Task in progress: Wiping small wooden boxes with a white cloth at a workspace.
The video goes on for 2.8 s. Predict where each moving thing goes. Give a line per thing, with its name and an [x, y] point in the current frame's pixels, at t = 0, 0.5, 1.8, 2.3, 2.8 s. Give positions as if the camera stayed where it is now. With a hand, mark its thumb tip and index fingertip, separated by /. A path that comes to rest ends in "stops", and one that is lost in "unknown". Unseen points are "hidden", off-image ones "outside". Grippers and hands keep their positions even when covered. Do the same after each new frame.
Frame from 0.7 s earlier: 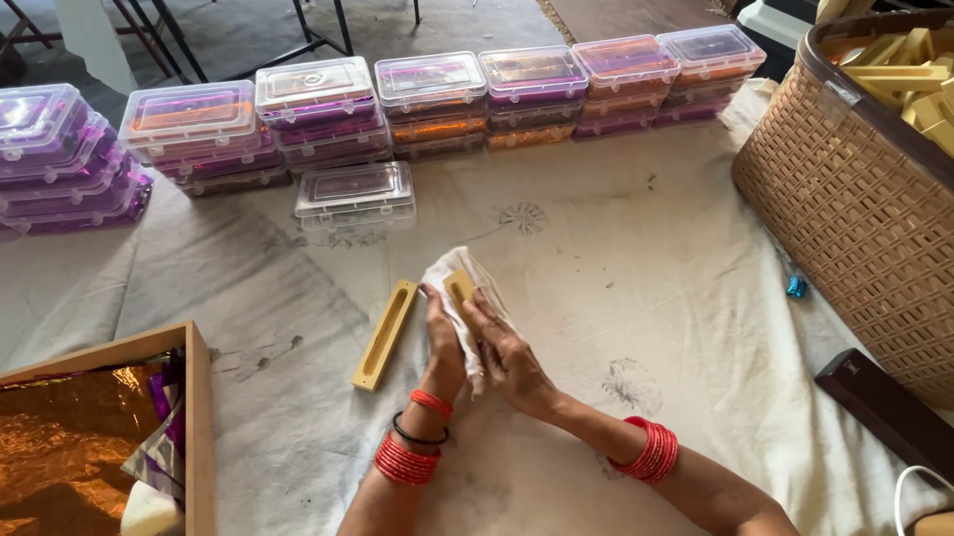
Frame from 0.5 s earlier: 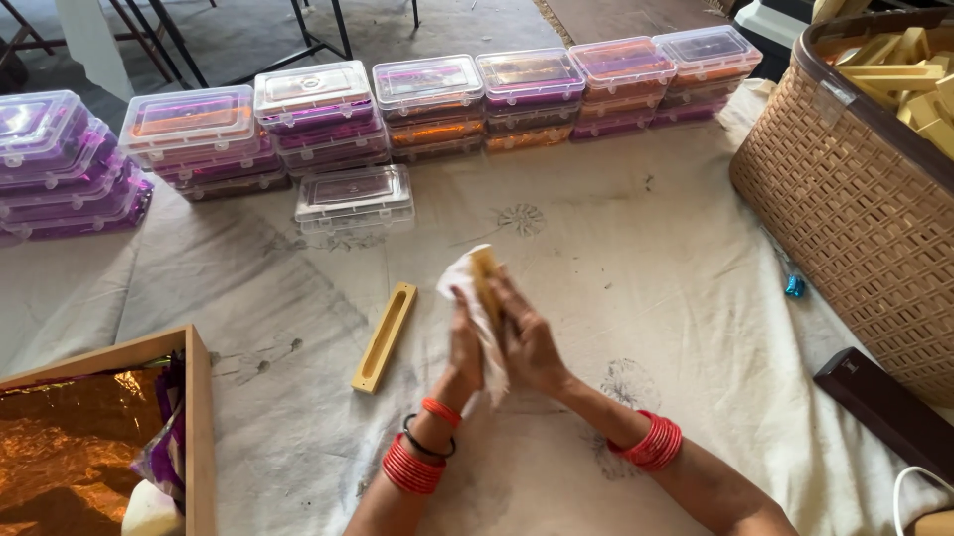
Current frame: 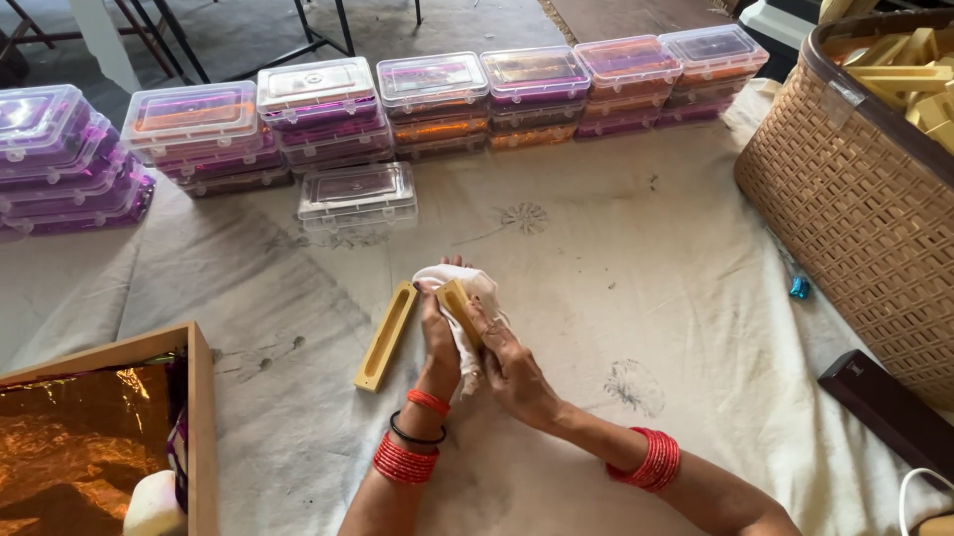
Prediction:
white cloth: [465, 316] [489, 327] [500, 314] [543, 341] [535, 343]
small grooved wooden box: [461, 311] [496, 282] [540, 258] [540, 258] [529, 249]
left hand: [420, 282]/[449, 258] [461, 293]/[498, 282] [487, 292]/[501, 283] [537, 314]/[547, 322] [536, 346]/[535, 334]
right hand: [486, 344]/[477, 296] [512, 313]/[514, 272] [597, 253]/[609, 225] [524, 279]/[532, 251] [545, 261]/[552, 232]

